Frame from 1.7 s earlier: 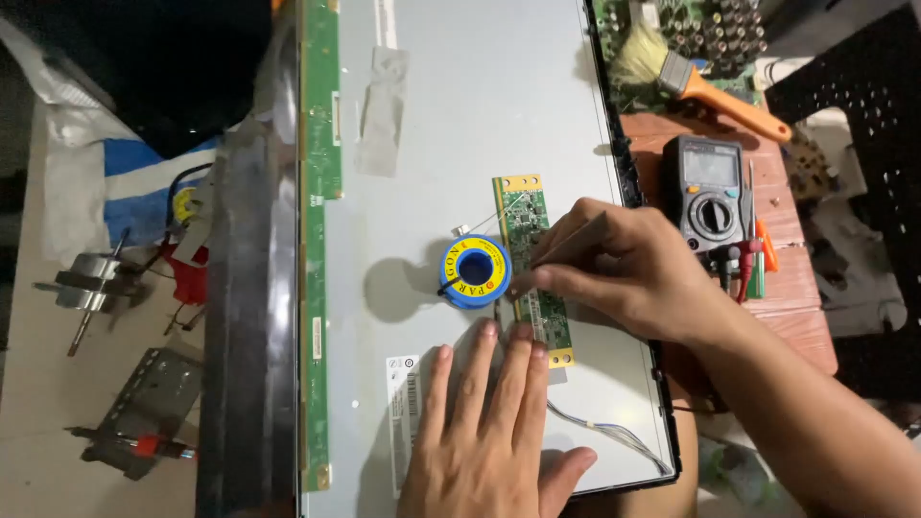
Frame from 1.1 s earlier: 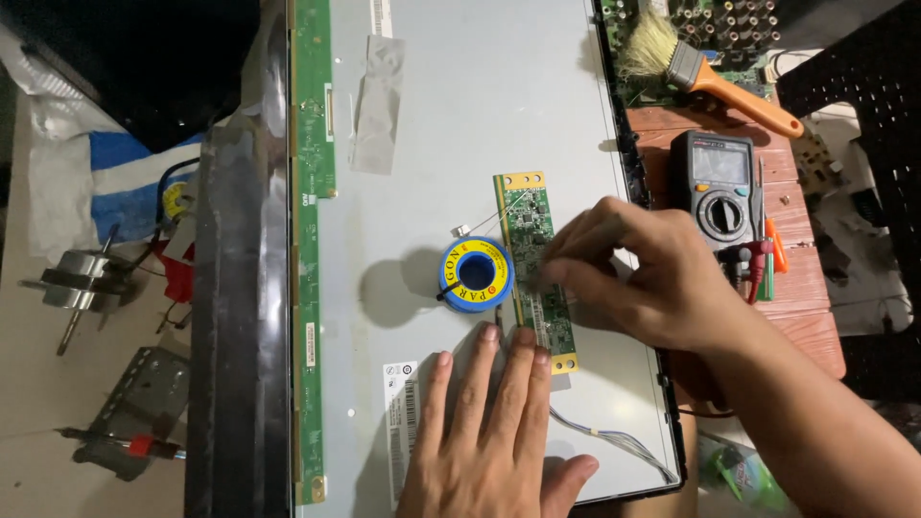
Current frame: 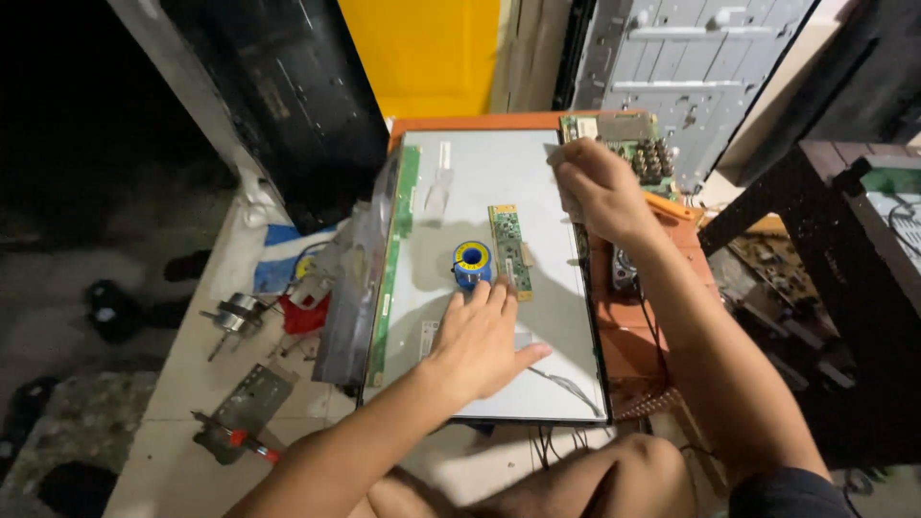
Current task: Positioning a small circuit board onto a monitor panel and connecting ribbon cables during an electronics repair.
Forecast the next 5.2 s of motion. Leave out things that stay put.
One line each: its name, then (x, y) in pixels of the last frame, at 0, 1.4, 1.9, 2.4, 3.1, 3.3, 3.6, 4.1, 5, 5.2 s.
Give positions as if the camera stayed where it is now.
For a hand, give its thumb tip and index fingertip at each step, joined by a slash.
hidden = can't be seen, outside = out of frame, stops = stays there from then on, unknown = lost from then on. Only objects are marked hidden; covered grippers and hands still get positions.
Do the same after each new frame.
thin metal cutter blade: (560, 155) hidden hidden hidden hidden hidden hidden hidden (538, 221) (539, 219)
left hand: (547, 348)/(509, 290) (515, 211)/(496, 166) (508, 209)/(498, 165) (507, 219)/(499, 169) stops
right hand: (561, 167)/(549, 162) (514, 224)/(521, 218) (522, 217)/(526, 209) (521, 222)/(522, 213) (524, 223)/(525, 212) (523, 225)/(525, 215) (527, 215)/(531, 207) stops

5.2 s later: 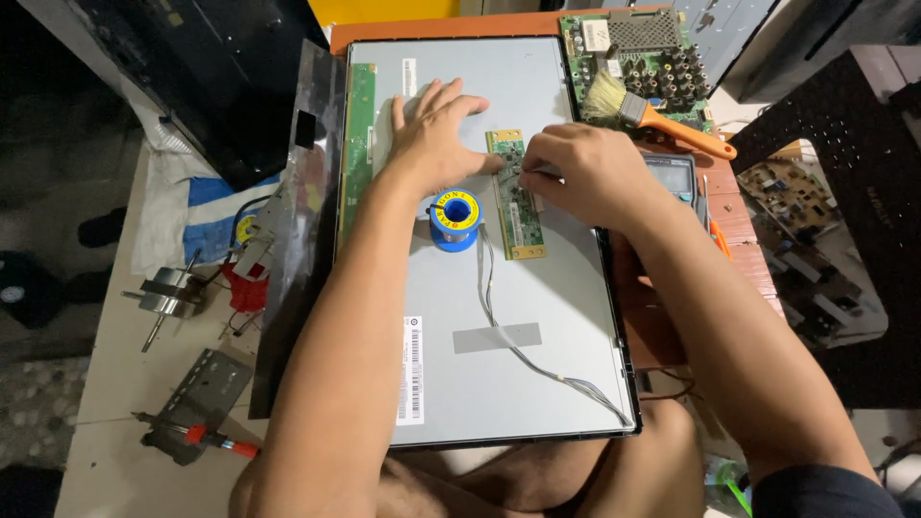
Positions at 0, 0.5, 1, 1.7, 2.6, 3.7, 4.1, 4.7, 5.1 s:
right hand: (532, 179)/(535, 168) (531, 190)/(534, 179) (528, 191)/(532, 178) (530, 191)/(532, 180) (537, 210)/(532, 201) (532, 225)/(534, 219) (534, 215)/(533, 205) (533, 207)/(534, 196) (531, 217)/(533, 210)

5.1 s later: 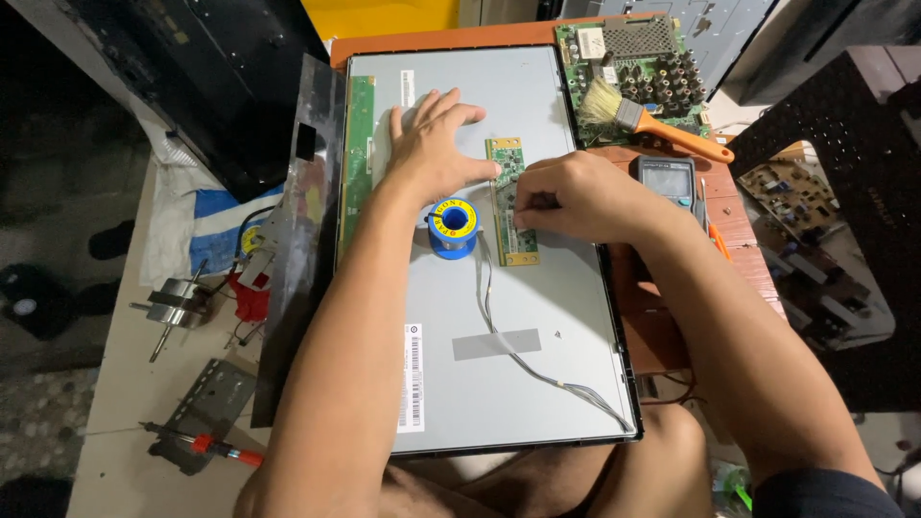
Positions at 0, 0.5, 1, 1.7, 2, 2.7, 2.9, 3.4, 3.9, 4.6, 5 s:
left hand: (494, 176)/(481, 118) (493, 176)/(481, 119) (496, 174)/(481, 118) (493, 175)/(479, 120) (493, 173)/(479, 120) (494, 172)/(479, 122) (495, 172)/(480, 121) (491, 169)/(479, 123) (503, 162)/(479, 121) (500, 161)/(479, 120) (508, 161)/(477, 118)
right hand: (527, 223)/(529, 215) (529, 220)/(530, 214) (527, 220)/(530, 214) (534, 228)/(529, 227) (531, 216)/(529, 206) (530, 222)/(534, 213) (530, 220)/(534, 212) (529, 214)/(535, 205) (533, 222)/(548, 214) (535, 190)/(533, 180) (537, 178)/(531, 167)

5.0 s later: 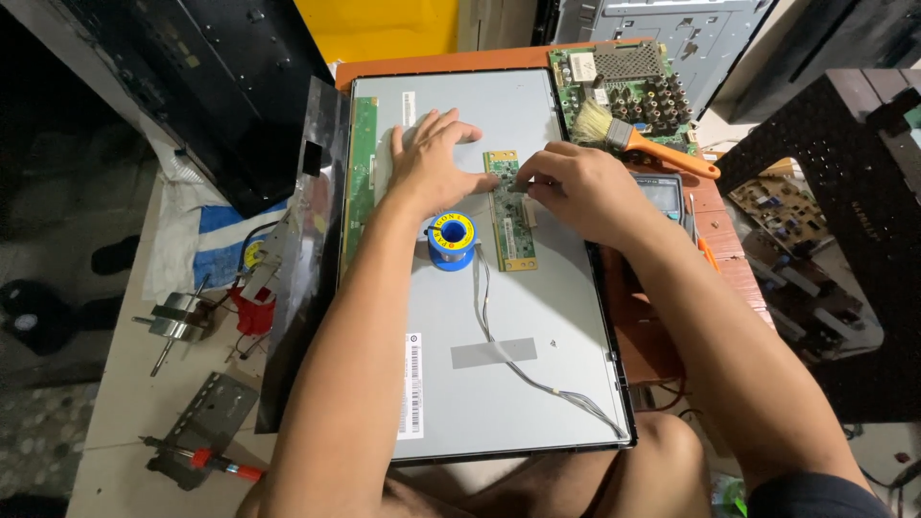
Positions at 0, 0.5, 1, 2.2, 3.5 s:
small green circuit board with gold ends: (509, 210) (509, 210) (509, 210) (499, 190) (502, 175)
left hand: (506, 177)/(477, 137) (504, 178)/(478, 135) (505, 176)/(479, 135) (477, 163)/(471, 134) (481, 163)/(482, 144)
right hand: (533, 193)/(528, 183) (537, 197)/(536, 184) (533, 179)/(535, 169) (532, 179)/(529, 171) (538, 187)/(537, 165)

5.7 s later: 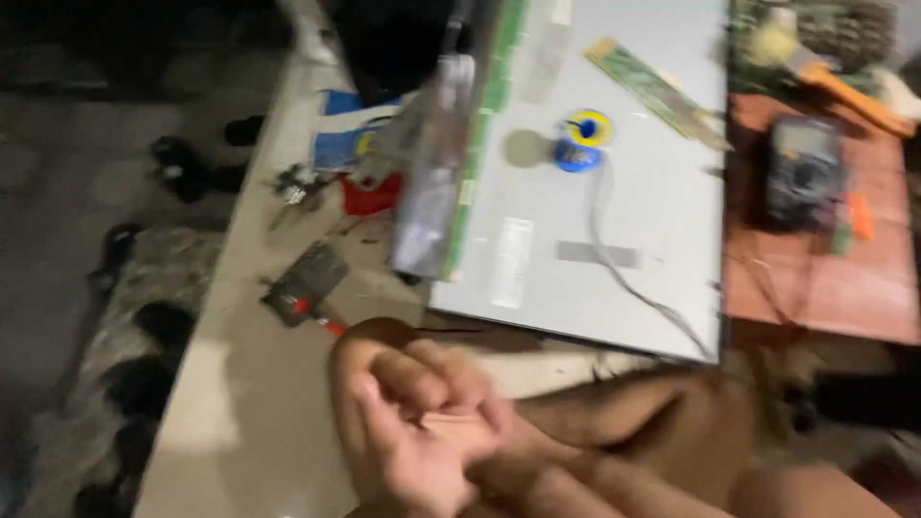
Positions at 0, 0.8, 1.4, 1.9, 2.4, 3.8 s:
thin metal cutter blade: hidden hidden hidden (654, 130) (859, 317) hidden
left hand: (353, 395)/(397, 407) (513, 405)/(522, 393) (522, 435)/(497, 412) (555, 455)/(549, 449) (621, 279)/(614, 268) (295, 371)/(299, 379)
right hand: (407, 402)/(330, 369) (675, 168)/(680, 175) (658, 154)/(672, 156) (665, 160)/(675, 158) (815, 343)/(821, 347) (793, 509)/(777, 422)

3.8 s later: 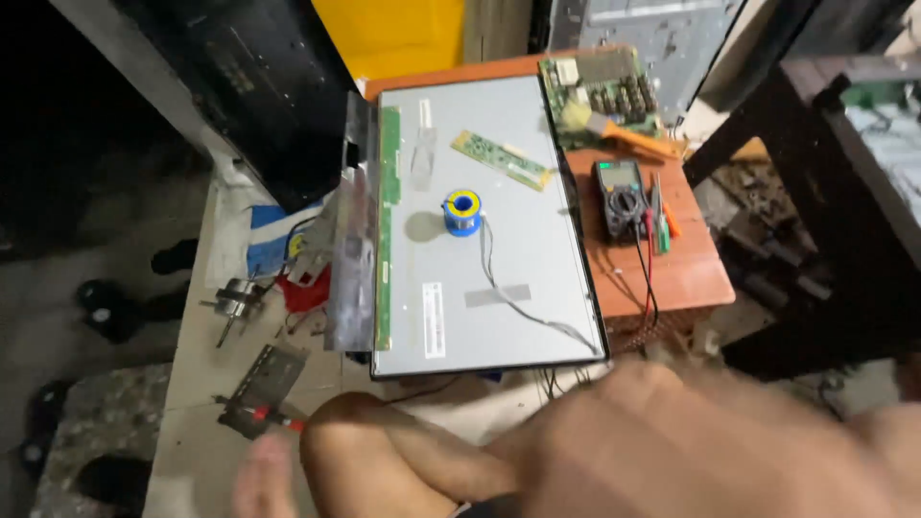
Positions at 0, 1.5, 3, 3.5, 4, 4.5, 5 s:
small green circuit board with gold ends: (502, 160) (502, 160) (461, 121) (454, 114) (442, 109) (443, 117) (443, 119)
thin metal cutter blade: hidden (518, 104) (517, 98) (482, 72) hidden hidden hidden
left hand: (273, 461)/(279, 468) (526, 190)/(494, 158) (471, 148)/(469, 123) (451, 133)/(460, 108) (429, 120)/(447, 101) (427, 130)/(446, 113) (445, 133)/(444, 113)
right hand: (620, 415)/(588, 358) (518, 111)/(523, 116) (519, 103)/(517, 96) (483, 80)/(479, 74) (481, 103)/(478, 93) (476, 120)/(476, 113) (470, 122)/(472, 114)

